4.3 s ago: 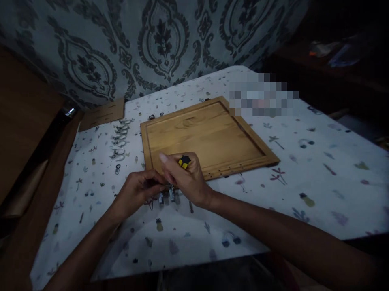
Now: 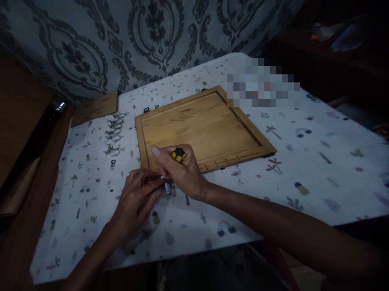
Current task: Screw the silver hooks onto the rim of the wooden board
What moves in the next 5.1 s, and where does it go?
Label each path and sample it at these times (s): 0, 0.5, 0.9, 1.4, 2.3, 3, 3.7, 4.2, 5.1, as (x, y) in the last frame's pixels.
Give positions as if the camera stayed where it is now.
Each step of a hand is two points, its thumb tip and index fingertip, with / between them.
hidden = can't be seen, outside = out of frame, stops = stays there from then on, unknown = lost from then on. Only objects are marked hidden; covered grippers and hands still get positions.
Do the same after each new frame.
left hand: (158, 189)/(167, 181) (109, 159)/(114, 157) (96, 143)/(93, 139) (97, 135)/(92, 132) (86, 143)/(86, 143) (127, 160)/(130, 159) (161, 175)/(162, 180) (163, 177)/(165, 182) (165, 175)/(168, 183)

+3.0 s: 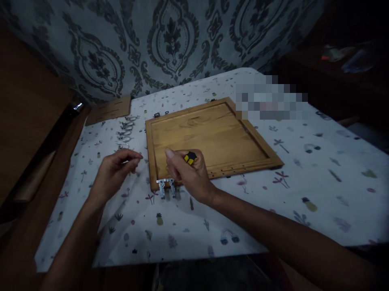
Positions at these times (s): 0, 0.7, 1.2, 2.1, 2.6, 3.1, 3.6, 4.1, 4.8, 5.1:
left hand: (139, 160)/(140, 159) (168, 177)/(169, 182) (170, 179)/(171, 184) (172, 178)/(174, 185) (170, 178)/(171, 185) (169, 178)/(174, 182) (171, 180)/(178, 185) (159, 181)/(171, 180) (159, 184)/(175, 185) (159, 185)/(176, 186)

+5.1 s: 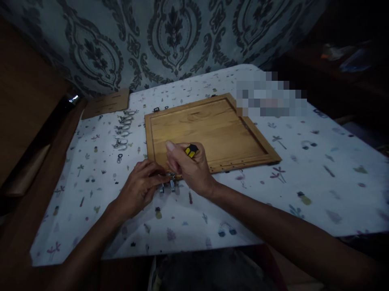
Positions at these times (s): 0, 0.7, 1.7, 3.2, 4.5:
yellow and black screwdriver: (191, 151) (191, 152) (191, 152) (170, 161) (165, 155)
left hand: (159, 179)/(175, 180) (175, 195)/(169, 175) (176, 191)/(170, 178) stops
right hand: (164, 141)/(178, 171) (164, 140)/(179, 171) (166, 140)/(179, 171) (163, 142)/(163, 167) (161, 159)/(158, 152)

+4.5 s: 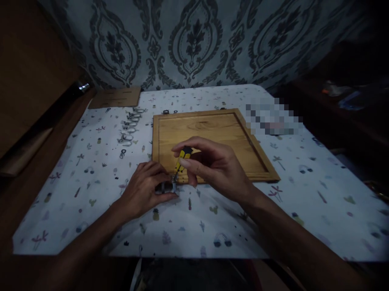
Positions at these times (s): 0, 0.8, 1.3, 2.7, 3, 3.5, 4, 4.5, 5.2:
yellow and black screwdriver: (183, 158) (190, 162) (189, 160) (184, 158) (181, 160) (182, 160) (185, 158) (184, 160) (193, 157)
right hand: (179, 162)/(175, 154) (177, 174)/(184, 162) (177, 166)/(183, 162) (172, 165)/(178, 157) (169, 171)/(175, 161) (174, 169)/(176, 159) (179, 168)/(179, 156) (182, 166)/(179, 155) (182, 166)/(190, 157)

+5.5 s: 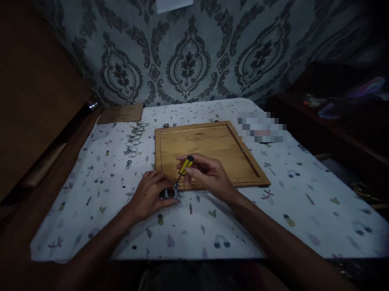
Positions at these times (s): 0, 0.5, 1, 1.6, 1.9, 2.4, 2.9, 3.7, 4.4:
yellow and black screwdriver: (186, 165) (181, 165) (180, 165) (194, 161) (190, 164) (188, 165) (183, 168) (182, 170) (184, 163)
right hand: (183, 170)/(178, 161) (178, 172)/(175, 164) (176, 171)/(177, 171) (187, 167)/(189, 163) (184, 170)/(186, 166) (180, 173)/(184, 168) (179, 174)/(176, 166) (173, 181)/(177, 170) (180, 167)/(181, 161)

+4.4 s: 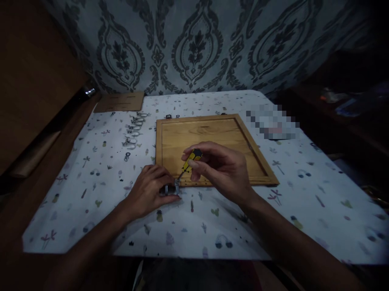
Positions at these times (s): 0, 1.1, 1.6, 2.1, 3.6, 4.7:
right hand: (186, 163)/(188, 156) (175, 171)/(186, 161) (176, 169)/(182, 161) (174, 170)/(183, 162) (177, 172)/(184, 163) (180, 168)/(186, 161)

